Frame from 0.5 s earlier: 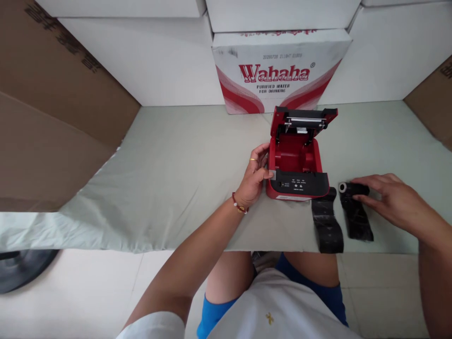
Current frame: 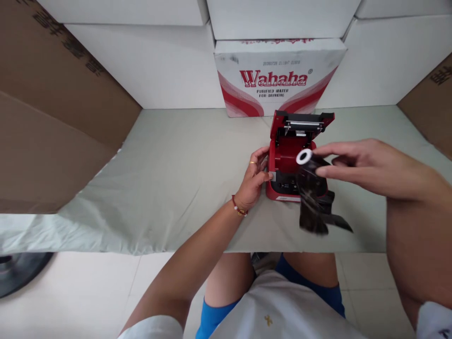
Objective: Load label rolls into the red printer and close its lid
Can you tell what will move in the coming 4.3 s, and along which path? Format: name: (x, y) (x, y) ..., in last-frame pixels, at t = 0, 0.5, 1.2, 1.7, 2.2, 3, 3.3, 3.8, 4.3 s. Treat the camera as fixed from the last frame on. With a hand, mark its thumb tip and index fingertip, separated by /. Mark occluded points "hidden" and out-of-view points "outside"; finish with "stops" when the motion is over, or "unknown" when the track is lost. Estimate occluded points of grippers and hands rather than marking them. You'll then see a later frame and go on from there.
black label roll with white core: (312, 161) (290, 156) (290, 162) stops
left hand: (273, 175)/(269, 149) (289, 197)/(297, 179) (294, 200)/(307, 190) (296, 201)/(307, 191) (284, 191)/(286, 162) (274, 175)/(263, 146) (274, 177)/(261, 138) (275, 175)/(268, 143) (275, 174)/(269, 143)
right hand: (307, 162)/(302, 153) (295, 157)/(287, 151) (338, 116)/(334, 106) (336, 158)/(319, 149) (324, 169)/(311, 173) (328, 197)/(304, 189) (319, 194)/(304, 193) (323, 179)/(312, 186) (294, 162)/(291, 162)

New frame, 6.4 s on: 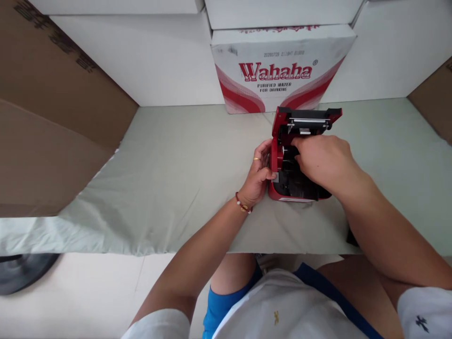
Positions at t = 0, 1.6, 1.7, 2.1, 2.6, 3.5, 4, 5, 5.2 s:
black label roll with white core: (291, 153) (299, 161) (299, 161) (299, 161) (299, 161) (299, 161) hidden hidden (319, 221)
left hand: (277, 172)/(272, 141) (298, 201)/(310, 198) (298, 201)/(309, 198) (295, 200)/(308, 187) (273, 172)/(279, 157) (276, 172)/(262, 136) (275, 172)/(270, 140) stops

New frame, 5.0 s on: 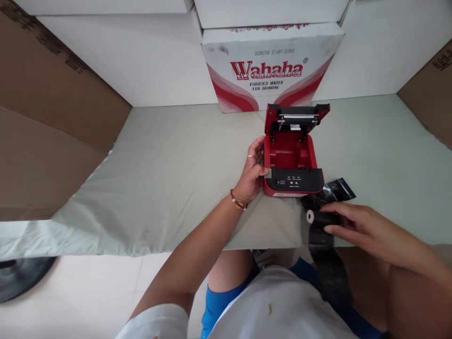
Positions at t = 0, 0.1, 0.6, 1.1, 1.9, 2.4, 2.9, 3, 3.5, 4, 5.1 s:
black label roll with white core: (332, 193) (332, 193) (319, 172) (305, 151) (285, 155) (285, 155) (285, 155) hidden hidden hidden (282, 154)
left hand: (269, 171)/(265, 139) (269, 171)/(266, 138) (269, 171)/(265, 139) (269, 170)/(265, 139) (270, 169)/(266, 140) (297, 205)/(317, 189) (299, 198)/(317, 193) (298, 198)/(317, 193) (275, 165)/(288, 150) (273, 172)/(264, 127) (274, 172)/(267, 124)

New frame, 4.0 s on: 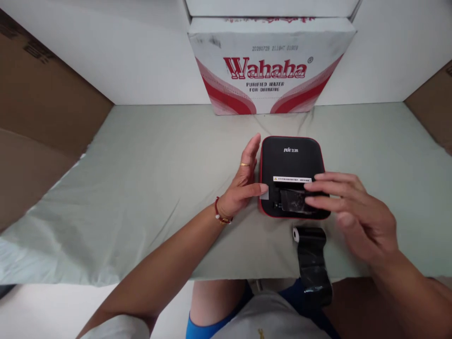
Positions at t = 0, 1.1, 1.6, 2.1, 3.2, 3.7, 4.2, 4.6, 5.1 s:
red and black label printer with hinged lid: (294, 177) (294, 177) (294, 177) (294, 177) (294, 177) (292, 168) (291, 176) stops
black label roll with white core: (309, 235) (309, 235) (309, 235) (310, 237) (287, 163) (284, 169) stops
black label roll with white core: hidden (280, 170) (302, 197) (341, 245) stops
left hand: (268, 193)/(260, 136) (271, 192)/(263, 131) (270, 192)/(264, 131) (269, 191)/(264, 131) (283, 216)/(295, 196) (296, 220)/(305, 221) (293, 223)/(304, 214) (249, 183)/(267, 167) (264, 187)/(247, 141)
right hand: (333, 213)/(306, 204) (296, 170)/(290, 170) unknown

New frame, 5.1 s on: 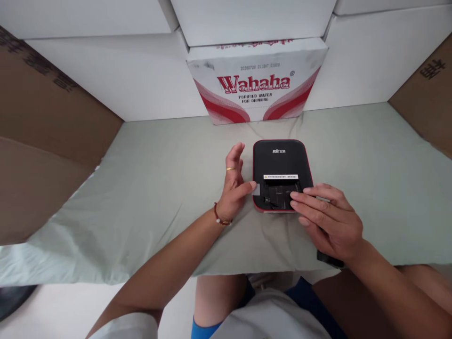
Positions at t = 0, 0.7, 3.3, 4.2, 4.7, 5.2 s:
black label roll with white core: (329, 258) (329, 258) (307, 180) (277, 173) stops
left hand: (257, 185)/(241, 146) (260, 190)/(247, 143) (264, 170)/(254, 154) (283, 209)/(290, 201) (287, 214)/(298, 209) (292, 208)/(300, 209)
right hand: (299, 217)/(287, 204) (303, 191)/(288, 193) (298, 180)/(288, 165) (299, 204)/(282, 195) (340, 161)/(324, 149) (327, 144)/(315, 115)

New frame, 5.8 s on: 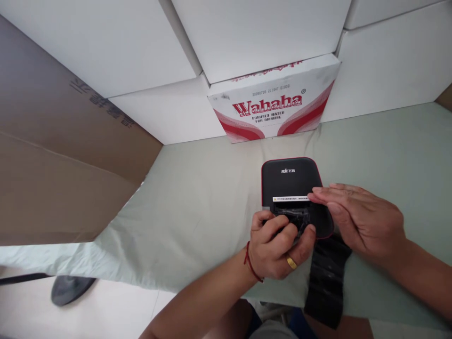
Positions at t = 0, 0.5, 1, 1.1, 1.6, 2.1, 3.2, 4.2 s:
black label roll with white core: (332, 250) (332, 250) (332, 250) (332, 250) (332, 250) (332, 250) (332, 250) (338, 218)
black label roll with white core: (287, 194) (287, 194) (287, 194) (287, 194) (287, 194) (287, 194) (315, 193) (362, 262)
left hand: (302, 233)/(313, 234) (285, 250)/(285, 224) (267, 219)/(259, 168) (264, 217)/(259, 168) (268, 215)/(260, 170) (270, 210)/(260, 169) (264, 191)/(263, 175) (253, 185)/(255, 175)
right hand: (331, 204)/(312, 197) (329, 207)/(314, 201) (319, 255)/(305, 233) (319, 259)/(306, 238) (318, 250)/(307, 239) (314, 247)/(304, 243) (318, 207)/(306, 185) (351, 234)/(331, 201)

